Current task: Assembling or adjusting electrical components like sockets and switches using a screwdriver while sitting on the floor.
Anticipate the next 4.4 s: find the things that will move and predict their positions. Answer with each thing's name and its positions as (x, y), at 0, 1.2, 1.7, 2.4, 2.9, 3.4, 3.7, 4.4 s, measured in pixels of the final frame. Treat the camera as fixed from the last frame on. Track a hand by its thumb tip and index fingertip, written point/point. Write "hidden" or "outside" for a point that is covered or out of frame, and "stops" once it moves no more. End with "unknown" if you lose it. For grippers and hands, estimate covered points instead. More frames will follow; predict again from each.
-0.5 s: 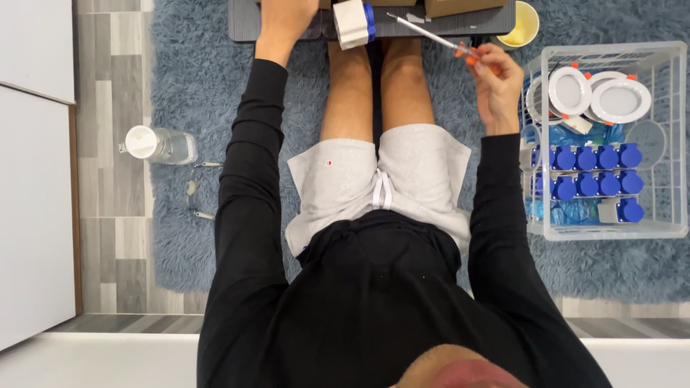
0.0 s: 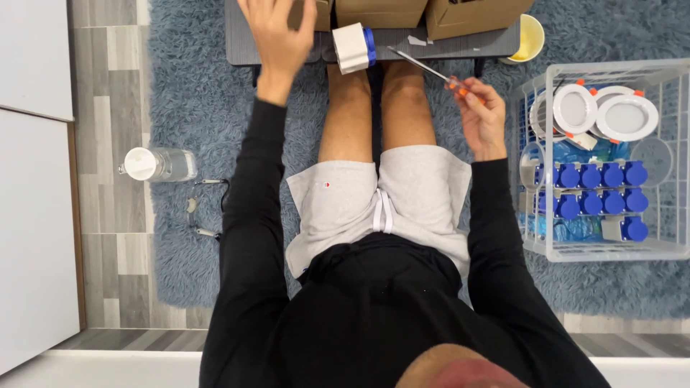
orange-handled screwdriver: (444, 79) (543, 3) (550, 59) (552, 100) (487, 182) (474, 165) (457, 154) (464, 220)
grey lap table with cardboard boxes: (384, 37) (384, 29) (389, 83) (391, 116) (380, 90) stops
left hand: outside (307, 38)/(319, 35) (311, 91)/(314, 85) (311, 129)/(318, 129) (300, 159)/(298, 156) (285, 142)/(290, 141) (279, 145)/(281, 143) (272, 157)/(276, 158)
right hand: (469, 96)/(473, 89) outside (543, 54)/(537, 53) (549, 96)/(543, 91) (471, 186)/(473, 190) (458, 164)/(464, 167) (448, 152)/(447, 157) (455, 215)/(463, 213)

